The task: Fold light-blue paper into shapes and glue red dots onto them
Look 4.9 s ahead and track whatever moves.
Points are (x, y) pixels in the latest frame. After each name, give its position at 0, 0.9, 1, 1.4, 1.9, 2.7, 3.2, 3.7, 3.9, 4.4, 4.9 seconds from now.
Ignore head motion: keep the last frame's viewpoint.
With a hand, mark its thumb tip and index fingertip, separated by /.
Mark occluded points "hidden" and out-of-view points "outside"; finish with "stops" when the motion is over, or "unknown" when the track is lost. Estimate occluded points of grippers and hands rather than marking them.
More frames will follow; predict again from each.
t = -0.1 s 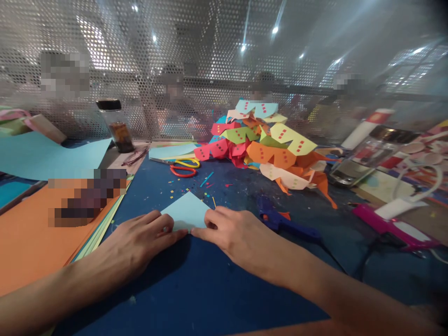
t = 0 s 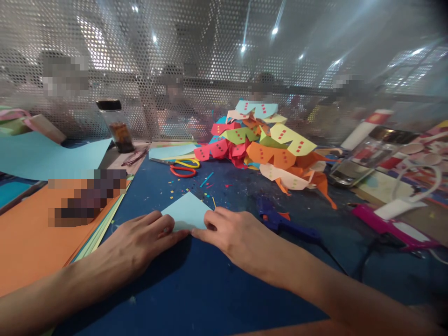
left hand: (162, 235)/(187, 234) (158, 238)/(176, 236) (158, 236)/(173, 237) (152, 227)/(162, 234) (148, 227)/(152, 234) (145, 227)/(146, 232) (148, 229)/(147, 232) (149, 228)/(149, 234) (147, 227)/(149, 235) (146, 231)/(148, 236) (157, 228)/(150, 237)
right hand: (215, 234)/(195, 234) (221, 236)/(216, 249) (222, 234)/(214, 247) (223, 234)/(211, 243) (223, 235)/(210, 241) (223, 234)/(212, 238) (221, 227)/(214, 236) (218, 230)/(215, 235) (215, 229)/(213, 236) stops

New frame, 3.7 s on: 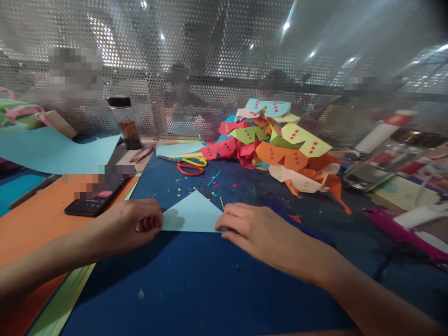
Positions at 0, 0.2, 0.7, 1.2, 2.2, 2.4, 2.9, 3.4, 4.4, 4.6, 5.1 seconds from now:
left hand: (157, 225)/(157, 232) (155, 224)/(157, 232) (154, 228)/(156, 233) (165, 226)/(157, 234) (167, 225)/(161, 228) (166, 224)/(160, 228) (164, 223)/(160, 228) (162, 221)/(163, 231) (163, 232)/(178, 236) (164, 232)/(185, 231) (169, 241)/(187, 236)
right hand: (226, 231)/(223, 236) (223, 230)/(221, 237) (224, 231)/(223, 239) (224, 230)/(222, 240) (218, 226)/(221, 231) (219, 225)/(222, 230) (220, 224)/(222, 229) (223, 223)/(218, 231) (224, 230)/(208, 234) (222, 231)/(203, 233) (224, 234)/(197, 230)

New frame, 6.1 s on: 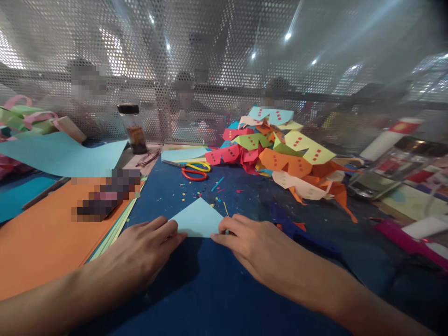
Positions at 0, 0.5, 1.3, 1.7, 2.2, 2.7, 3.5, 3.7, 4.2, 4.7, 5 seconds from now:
left hand: (170, 244)/(185, 240) (167, 238)/(173, 243) (162, 229)/(162, 233) (164, 230)/(164, 235) (167, 230)/(168, 237) (169, 227)/(167, 235) unknown
right hand: (233, 247)/(218, 250) (235, 239)/(225, 247) (241, 237)/(238, 237) (224, 241)/(225, 239) (224, 233)/(226, 241) (223, 230)/(226, 238) (227, 233)/(224, 242) (229, 234)/(225, 243) (227, 237)/(222, 244) (226, 242)/(206, 240) (225, 241)/(198, 235)

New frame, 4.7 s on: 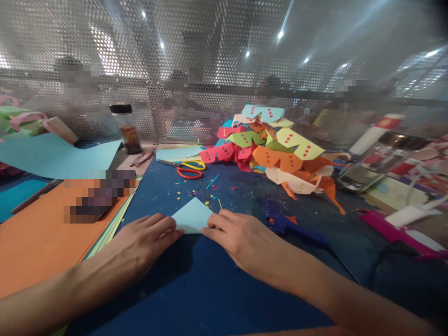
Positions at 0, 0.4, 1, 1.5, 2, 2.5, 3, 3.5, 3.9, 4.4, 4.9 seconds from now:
light-blue folded paper sheet: (194, 217) (194, 216) (195, 219) (196, 220) (196, 221) (196, 222) (193, 183) (206, 197) (225, 238) (203, 219) (189, 238)
left hand: (168, 238)/(180, 239) (168, 242)/(187, 234) (148, 253)/(177, 239) (142, 253)/(165, 241) (123, 254)/(152, 237) (133, 245)/(146, 236) (208, 216)/(211, 215) (194, 207)/(188, 222) (208, 225)/(199, 239) (191, 207)/(187, 214) (185, 217)/(182, 219)
right hand: (221, 236)/(201, 236) (220, 236)/(194, 231) (235, 234)/(220, 243) (239, 233)/(228, 239) (239, 228)/(238, 238) (220, 228)/(225, 233) (217, 216)/(219, 226) (236, 195)/(233, 187) (228, 198)/(228, 207) (224, 198)/(233, 221) (205, 267)/(198, 243)

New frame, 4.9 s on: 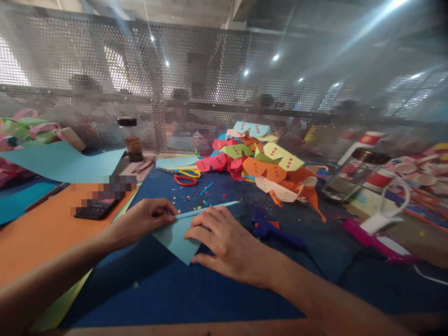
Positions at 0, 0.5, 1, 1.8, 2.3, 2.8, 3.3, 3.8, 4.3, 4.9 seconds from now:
left hand: (178, 217)/(175, 220) (177, 221)/(176, 225) (172, 226)/(176, 230) (171, 232)/(179, 237) (159, 265)/(182, 242) unknown
right hand: (192, 261)/(188, 239) (188, 251)/(192, 251) (184, 253)/(190, 254) (182, 248)/(192, 252) (182, 248)/(193, 250) (184, 249)/(189, 245) (186, 252)/(187, 251) (186, 251)/(187, 249) stops

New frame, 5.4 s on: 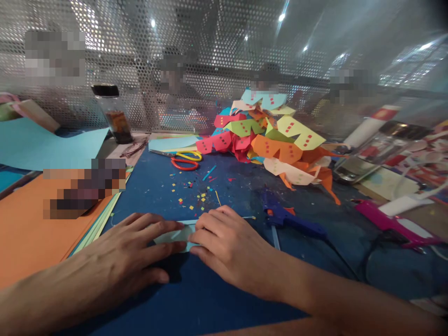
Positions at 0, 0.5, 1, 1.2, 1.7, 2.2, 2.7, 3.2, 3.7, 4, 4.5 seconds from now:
left hand: (169, 276)/(192, 245) (168, 278)/(188, 247) (167, 276)/(187, 254) (170, 278)/(190, 253) (167, 278)/(188, 254) (159, 280)/(181, 258) (153, 280)/(174, 262) (150, 284)/(172, 261) unknown
right hand: (193, 248)/(194, 245) (190, 247)/(193, 242) (193, 246)/(193, 241) (195, 246)/(192, 240) (202, 245)/(193, 240) (210, 245)/(192, 241) (214, 245)/(192, 243) (217, 245)/(194, 244) (191, 249)/(192, 241) (205, 246)/(193, 241) (218, 244)/(196, 244)

